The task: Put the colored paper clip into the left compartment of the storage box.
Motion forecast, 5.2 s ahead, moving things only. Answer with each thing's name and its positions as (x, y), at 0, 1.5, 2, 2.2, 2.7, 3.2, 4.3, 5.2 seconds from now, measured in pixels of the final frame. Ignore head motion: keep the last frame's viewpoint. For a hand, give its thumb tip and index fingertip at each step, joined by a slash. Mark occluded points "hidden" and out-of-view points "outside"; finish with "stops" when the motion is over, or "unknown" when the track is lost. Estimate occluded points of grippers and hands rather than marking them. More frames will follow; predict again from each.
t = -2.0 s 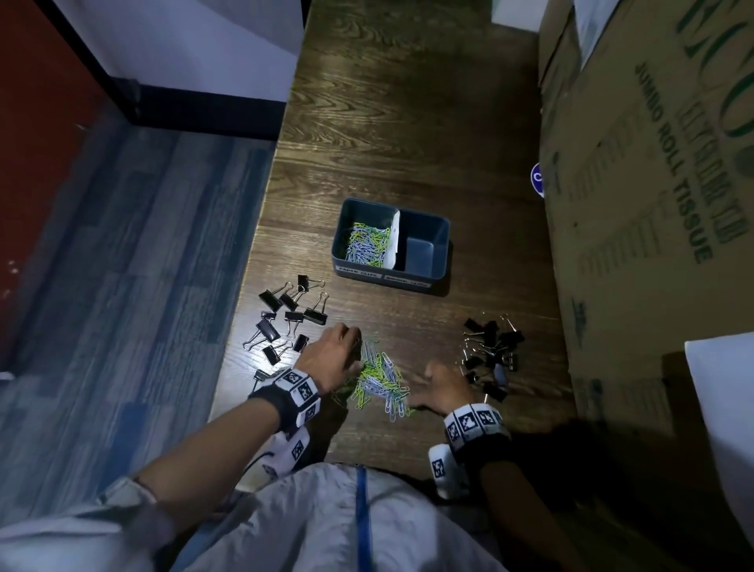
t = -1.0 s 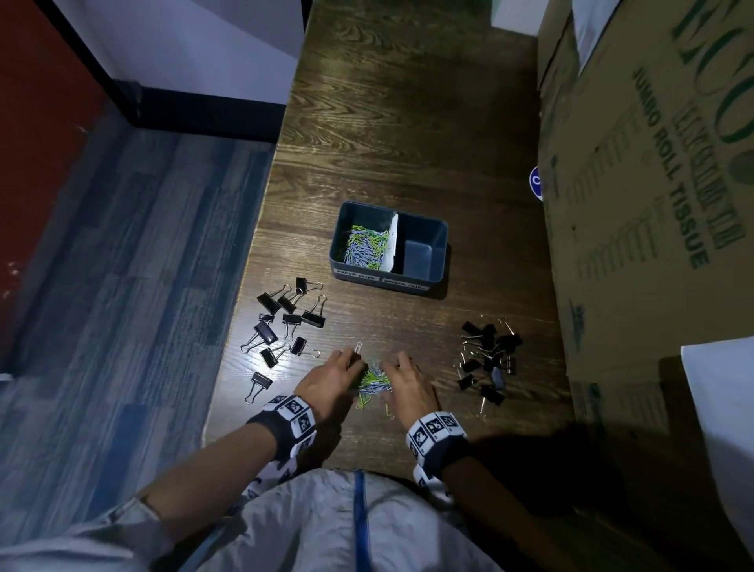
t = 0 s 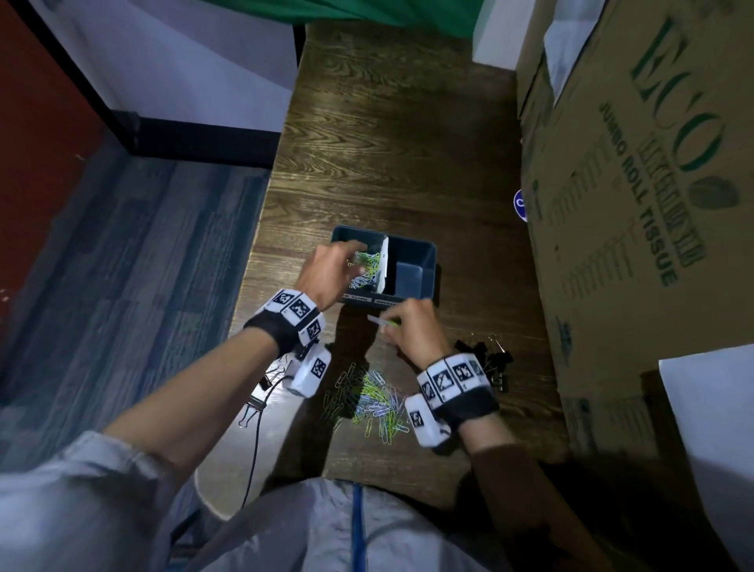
left hand: (363, 269)/(365, 251) (360, 437)/(354, 366) (348, 407)/(358, 392) (347, 404)/(358, 391) (360, 287)/(363, 286) (327, 291)/(338, 289) (331, 426)/(328, 407) (343, 433)/(340, 389)
right hand: (382, 330)/(381, 322) (375, 442)/(387, 374) (396, 407)/(386, 401) (400, 399)/(388, 403) (399, 384)/(392, 385) (384, 267)/(376, 272) (386, 419)/(388, 383) (387, 435)/(400, 386)

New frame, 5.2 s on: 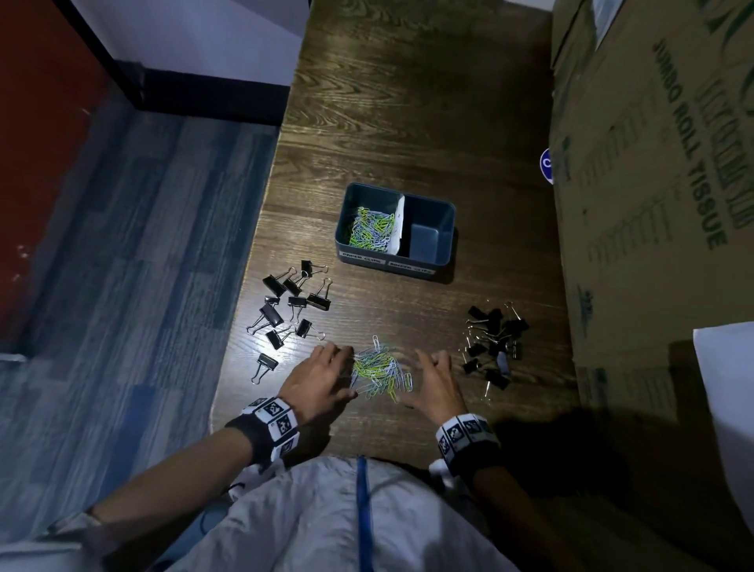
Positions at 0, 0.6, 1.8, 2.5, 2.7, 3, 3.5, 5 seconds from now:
left hand: (353, 393)/(351, 350) (363, 401)/(365, 339) (379, 233)/(375, 224) (346, 365)/(346, 343) (337, 386)/(340, 360) (350, 383)/(360, 370) (367, 386)/(379, 347) (357, 265)/(365, 257)
right hand: (397, 396)/(411, 349) (381, 399)/(390, 340) (400, 342)/(392, 338) (400, 297)/(398, 278) (409, 386)/(400, 352) (394, 390)/(389, 363) (385, 393)/(385, 350) (400, 248)/(393, 250)

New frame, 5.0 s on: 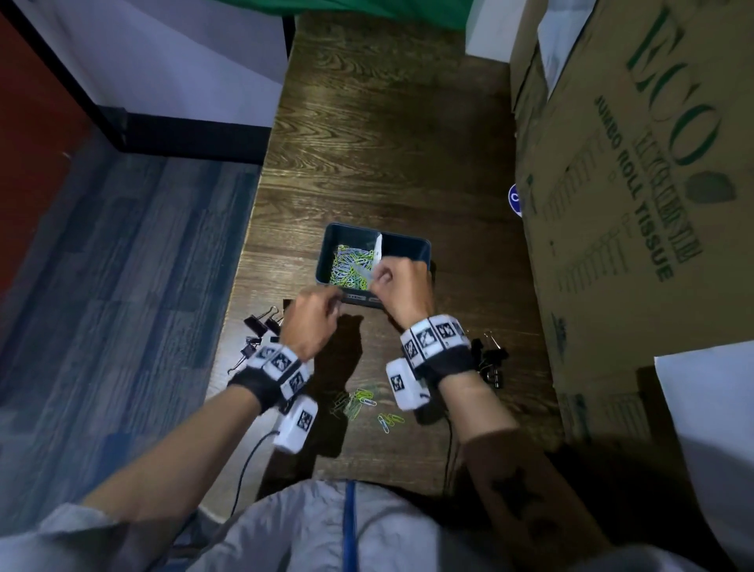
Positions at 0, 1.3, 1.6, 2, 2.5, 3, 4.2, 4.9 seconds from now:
left hand: (338, 303)/(345, 295) (348, 381)/(344, 346) (357, 421)/(358, 380) (354, 408)/(356, 399) (336, 397)/(339, 391) (358, 272)/(354, 261) (344, 418)/(352, 405) (360, 432)/(357, 393)
right hand: (379, 286)/(372, 288) (384, 423)/(381, 380) (377, 418)/(371, 385) (374, 407)/(364, 395) (383, 401)/(378, 402) (384, 361)/(377, 367) (396, 411)/(373, 399) (375, 422)/(364, 399)

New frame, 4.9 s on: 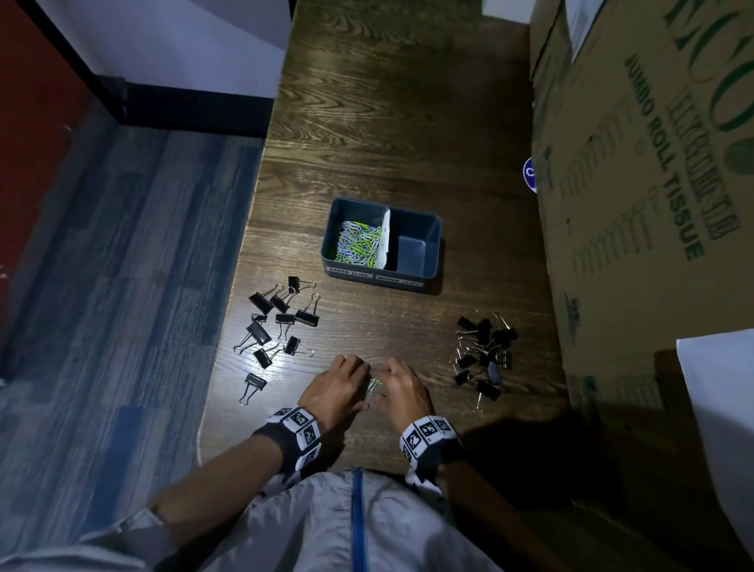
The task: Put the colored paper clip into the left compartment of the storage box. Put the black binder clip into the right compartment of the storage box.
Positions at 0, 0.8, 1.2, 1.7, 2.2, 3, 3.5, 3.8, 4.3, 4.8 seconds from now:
small bunch of colored paper clips: hidden (358, 355) (370, 232) hidden hidden hidden hidden hidden hidden hidden
small bunch of colored paper clips: hidden (386, 372) (389, 316) (379, 238) hidden hidden hidden hidden hidden hidden
group of black binder clips: (276, 323) (276, 323) (276, 323) (276, 323) (276, 323) (276, 323) (276, 323) (276, 323) (276, 323) (295, 310)
left hand: (365, 410)/(363, 371) (348, 369)/(356, 364) (362, 236)/(365, 228) (331, 340)/(340, 330) (337, 407)/(337, 406) (360, 395)/(360, 380) (362, 392)/(360, 381) (356, 406)/(359, 393) (346, 289)/(349, 286) (307, 270)/(293, 251)
right hand: (380, 400)/(370, 378) (384, 380)/(381, 378) (388, 326)/(385, 318) (373, 246)/(379, 230) (388, 398)/(387, 377) (382, 390)/(381, 393) (388, 393)/(382, 393) (384, 363)/(378, 366) (385, 254)/(383, 253) (459, 331)/(480, 315)

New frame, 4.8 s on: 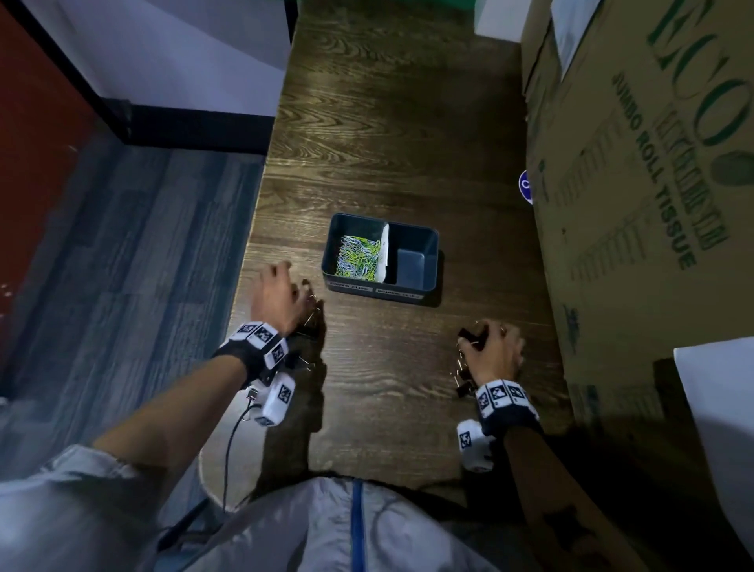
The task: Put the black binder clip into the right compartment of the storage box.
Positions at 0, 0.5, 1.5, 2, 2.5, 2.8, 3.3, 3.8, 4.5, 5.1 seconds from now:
group of black binder clips: (297, 324) (331, 342) (342, 363) (353, 367) (365, 373) (365, 384) (371, 372) (364, 378) (370, 384) (353, 378)
group of black binder clips: (475, 354) (433, 341) (399, 369) (392, 381) (399, 386) (402, 378) (394, 385) (399, 387) (405, 396) (387, 386)
left hand: (308, 284)/(294, 266) (348, 350)/(345, 317) (311, 410)/(322, 351) (346, 403)/(355, 357) (364, 373)/(357, 327) (357, 425)/(357, 348) (352, 402)/(371, 339) (347, 366)/(358, 354) (388, 275)/(398, 264) (334, 401)/(326, 347)
right hand: (460, 342)/(480, 326) (405, 358)/(421, 325) (398, 402)/(420, 357) (396, 388)/(410, 348) (393, 413)/(415, 377) (399, 380)/(420, 332) (393, 406)/(389, 349) (402, 379)/(395, 364) (426, 284)/(422, 275) (379, 388)/(388, 336)

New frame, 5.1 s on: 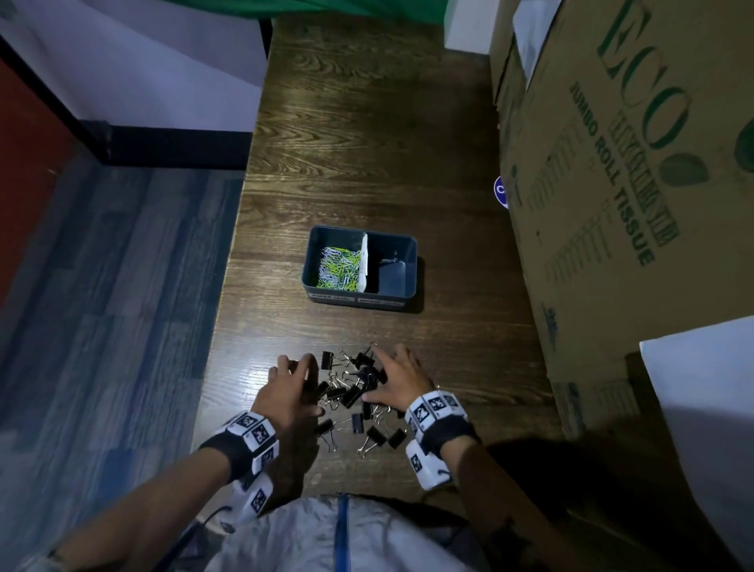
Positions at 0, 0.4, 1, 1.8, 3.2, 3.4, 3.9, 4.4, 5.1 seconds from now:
group of black binder clips: (336, 389) (343, 384) (363, 387) stops
group of black binder clips: (371, 395) (365, 395) (380, 417) (380, 417) hidden hidden hidden hidden hidden
black binder clip: hidden hidden (385, 373) (393, 282) hidden hidden hidden hidden hidden
black binder clip: hidden hidden hidden hidden (405, 366) (403, 341) (399, 264) hidden hidden
left hand: (320, 413)/(310, 359) (345, 401)/(355, 350) (344, 360)/(348, 360) (357, 353)/(358, 323) (371, 318)/(380, 320) (381, 277)/(398, 263) (346, 331)/(352, 313) (320, 427)/(336, 361) (375, 427)/(354, 356)
right hand: (364, 397)/(372, 345) (367, 392)/(357, 359) (390, 372)/(388, 373) (406, 301)/(401, 293) (403, 378)/(406, 364) (407, 355)/(409, 340) (393, 269)/(409, 258) (410, 412)/(427, 368) (383, 413)/(371, 347)

